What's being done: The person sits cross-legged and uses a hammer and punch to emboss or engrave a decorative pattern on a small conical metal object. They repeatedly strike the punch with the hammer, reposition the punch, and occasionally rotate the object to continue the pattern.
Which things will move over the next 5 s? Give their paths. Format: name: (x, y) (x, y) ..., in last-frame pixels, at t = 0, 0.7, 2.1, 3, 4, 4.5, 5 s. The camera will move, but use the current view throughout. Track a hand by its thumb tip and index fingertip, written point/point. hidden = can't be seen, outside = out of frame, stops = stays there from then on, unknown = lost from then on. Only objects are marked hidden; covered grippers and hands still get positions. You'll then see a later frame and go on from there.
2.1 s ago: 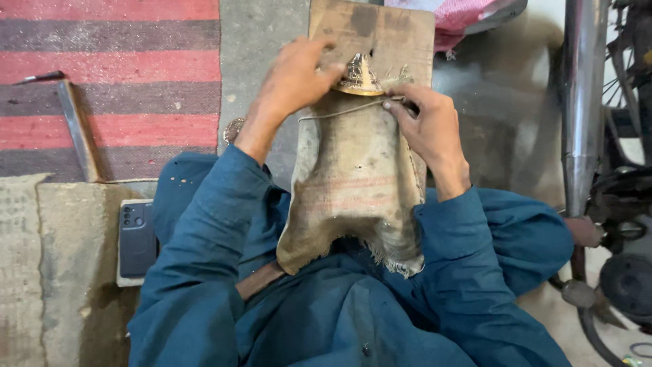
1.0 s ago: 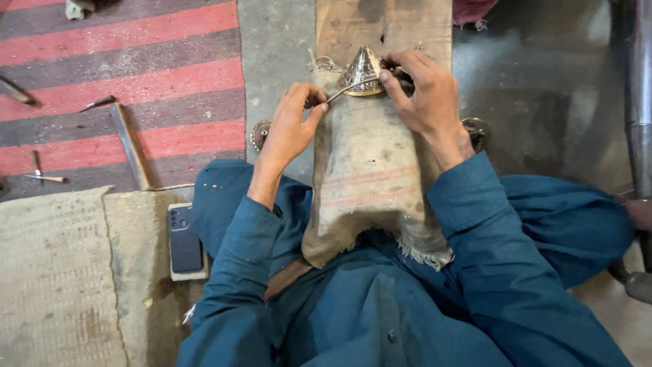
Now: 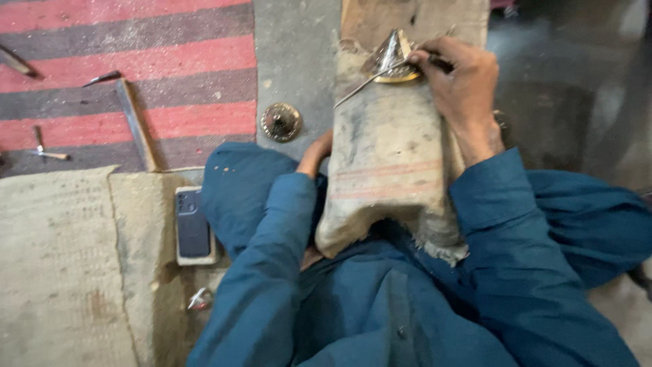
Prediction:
dark wooden mallet stick: (310, 259) (310, 259) (310, 259) hidden (263, 222) (284, 100) (292, 36)
small metal punch: (438, 62) (469, 77) hidden hidden (413, 34) (406, 41) (395, 53)
thin beige cord: (377, 75) (415, 64) (397, 68) (388, 76) stops
left hand: (383, 132)/(383, 110) (407, 94)/(392, 16) (311, 78)/(324, 70) (336, 91)/(344, 88) (266, 255)/(249, 232) (309, 156)/(286, 127) (291, 109)/(299, 41)
right hand: (410, 45)/(415, 36) (439, 69)/(441, 51) (437, 40)/(415, 51) (396, 57)/(383, 63) (414, 37)/(414, 15) (404, 50)/(400, 23) (392, 52)/(382, 29)

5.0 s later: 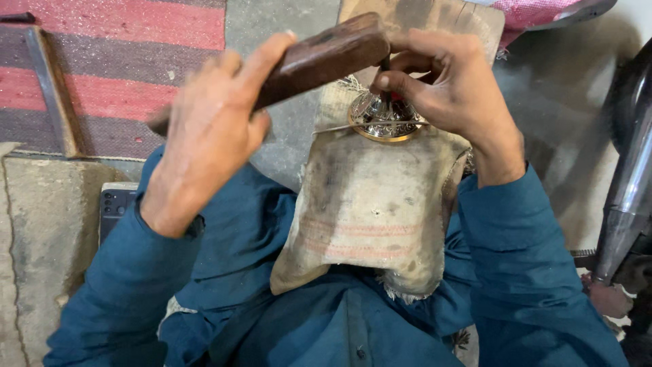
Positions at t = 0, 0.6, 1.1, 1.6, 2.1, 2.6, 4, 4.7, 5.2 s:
dark wooden mallet stick: (275, 76) (274, 52) (275, 62) (269, 38) (267, 48) (269, 40) (262, 66) (249, 49) (255, 60)
small metal punch: (385, 80) (385, 69) (375, 78) (372, 73) (369, 73) (361, 72) (345, 83) (348, 74) (347, 72)
left hand: (260, 115)/(280, 42) (262, 99)/(263, 22) (250, 91)/(282, 18) (257, 86)/outside (249, 84)/(266, 12) (251, 83)/outside (237, 113)/(247, 30) (232, 100)/(224, 6) (221, 93)/(246, 19)
right hand: (381, 77)/(376, 50) (384, 76)/(383, 48) (371, 75)/(373, 47) (369, 77)/(368, 48) (367, 78)/(364, 50) (360, 75)/(353, 51) (344, 91)/(338, 60) (342, 82)/(340, 54) (346, 79)/(340, 48)

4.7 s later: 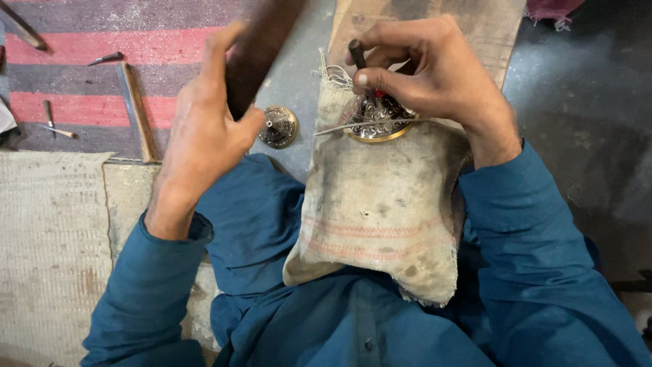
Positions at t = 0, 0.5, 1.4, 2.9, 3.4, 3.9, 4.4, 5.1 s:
left hand: (254, 108)/(235, 25) (245, 101)/(250, 34) (256, 98)/(231, 9) (246, 113)/(239, 29) (258, 112)/(256, 26) (236, 106)/(251, 31) (259, 96)/(240, 7) (246, 101)/(271, 22)
right hand: (358, 80)/(354, 52) (362, 76)/(354, 46) (366, 79)/(358, 53) (371, 84)/(360, 56) (372, 85)/(366, 59) (372, 85)/(363, 59) (372, 86)/(362, 60) (374, 89)/(361, 70)

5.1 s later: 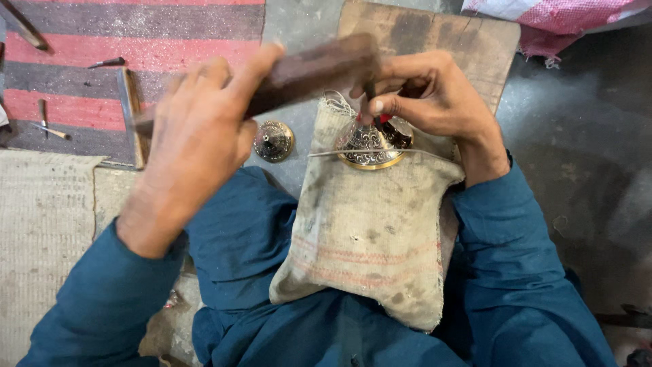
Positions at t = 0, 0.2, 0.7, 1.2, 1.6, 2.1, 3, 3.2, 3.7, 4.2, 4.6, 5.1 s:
engraved brass cone: (372, 144) (372, 144) (372, 144) (409, 127) (387, 132) (373, 141) stops
dark wooden mallet stick: (260, 87) (263, 87) (267, 194) (274, 186) (274, 186) (291, 192) (280, 104) (289, 91) (284, 84) (294, 72) (293, 80) (280, 59)
small metal punch: (372, 100) (375, 98) (490, 67) (522, 155) (521, 132) (416, 97) (408, 91) stops
left hand: (244, 116)/(273, 43) (251, 115)/(278, 45) (265, 212)/(282, 169) (438, 151)/(413, 83) (400, 161)/(442, 82) (294, 215)/(295, 181) (279, 125)/(298, 62) (292, 123)/(291, 51) (283, 108)/(299, 43) (301, 108)/(295, 33) (289, 104)/(308, 41) (290, 99)/(278, 23)
right hand: (370, 112)/(359, 93) (373, 111)/(364, 93) (488, 70)/(486, 59) (516, 158)/(528, 130) (512, 135)/(519, 116) (413, 104)/(410, 78) (404, 97)/(405, 67) (409, 94)/(409, 68) (409, 97)/(408, 69) (411, 97)/(408, 69) (408, 97)/(404, 70) (407, 99)/(403, 74)

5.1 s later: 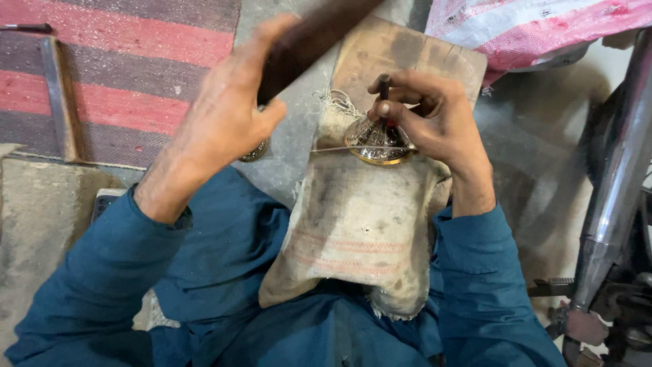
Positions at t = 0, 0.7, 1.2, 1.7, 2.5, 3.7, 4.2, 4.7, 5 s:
engraved brass cone: (379, 141) (379, 141) (379, 141) (379, 141) (379, 141) (379, 141) (379, 141) (394, 135) (386, 136)
dark wooden mallet stick: (285, 56) (280, 83) (263, 73) (268, 71) (265, 70) (253, 84) (248, 150) (254, 151) (254, 151)
small metal punch: (384, 102) (373, 108) (366, 104) (365, 105) (364, 105) (362, 106) (457, 136) (470, 138) (444, 114)
left hand: (280, 97)/(286, 21) (268, 122)/(271, 43) (253, 114)/(258, 33) (249, 105)/(272, 30) (240, 99)/(271, 30) (236, 104)/(280, 39) (263, 175)/(276, 116) (407, 160)/(401, 101) (376, 171)/(408, 99)
right hand: (382, 108)/(379, 86) (371, 118)/(368, 99) (363, 113)/(360, 94) (361, 113)/(357, 92) (361, 112)/(356, 95) (363, 113)/(356, 97) (457, 134)/(458, 118) (467, 136)/(473, 118) (438, 122)/(440, 103)

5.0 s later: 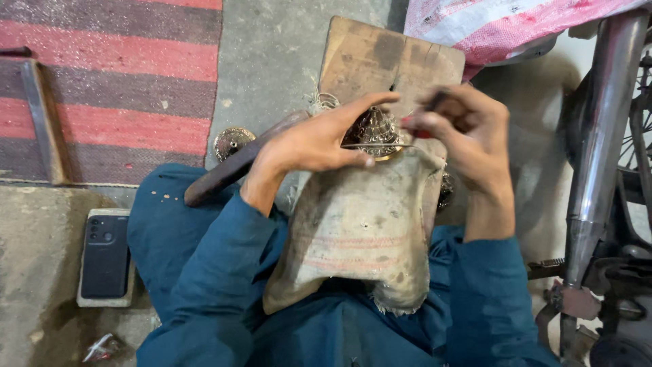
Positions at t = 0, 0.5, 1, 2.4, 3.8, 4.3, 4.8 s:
dark wooden mallet stick: (244, 160) (259, 157) (280, 94) (280, 75) (250, 97) (266, 97) (250, 108)
small metal punch: (428, 110) (378, 108) (380, 106) (387, 102) (373, 101) (362, 108) (355, 106)
left hand: (368, 170)/(393, 98) (264, 185)/(252, 151) (270, 133)/(268, 77) (271, 103)/(291, 38) (245, 121)/(271, 58) (262, 145)/(250, 87) (237, 140)/(251, 71)
right hand: (423, 118)/(424, 100) (376, 113)/(374, 89) (377, 110)/(374, 88) (383, 107)/(384, 84) (371, 107)/(366, 84) (361, 113)/(354, 97) (351, 112)/(346, 91)

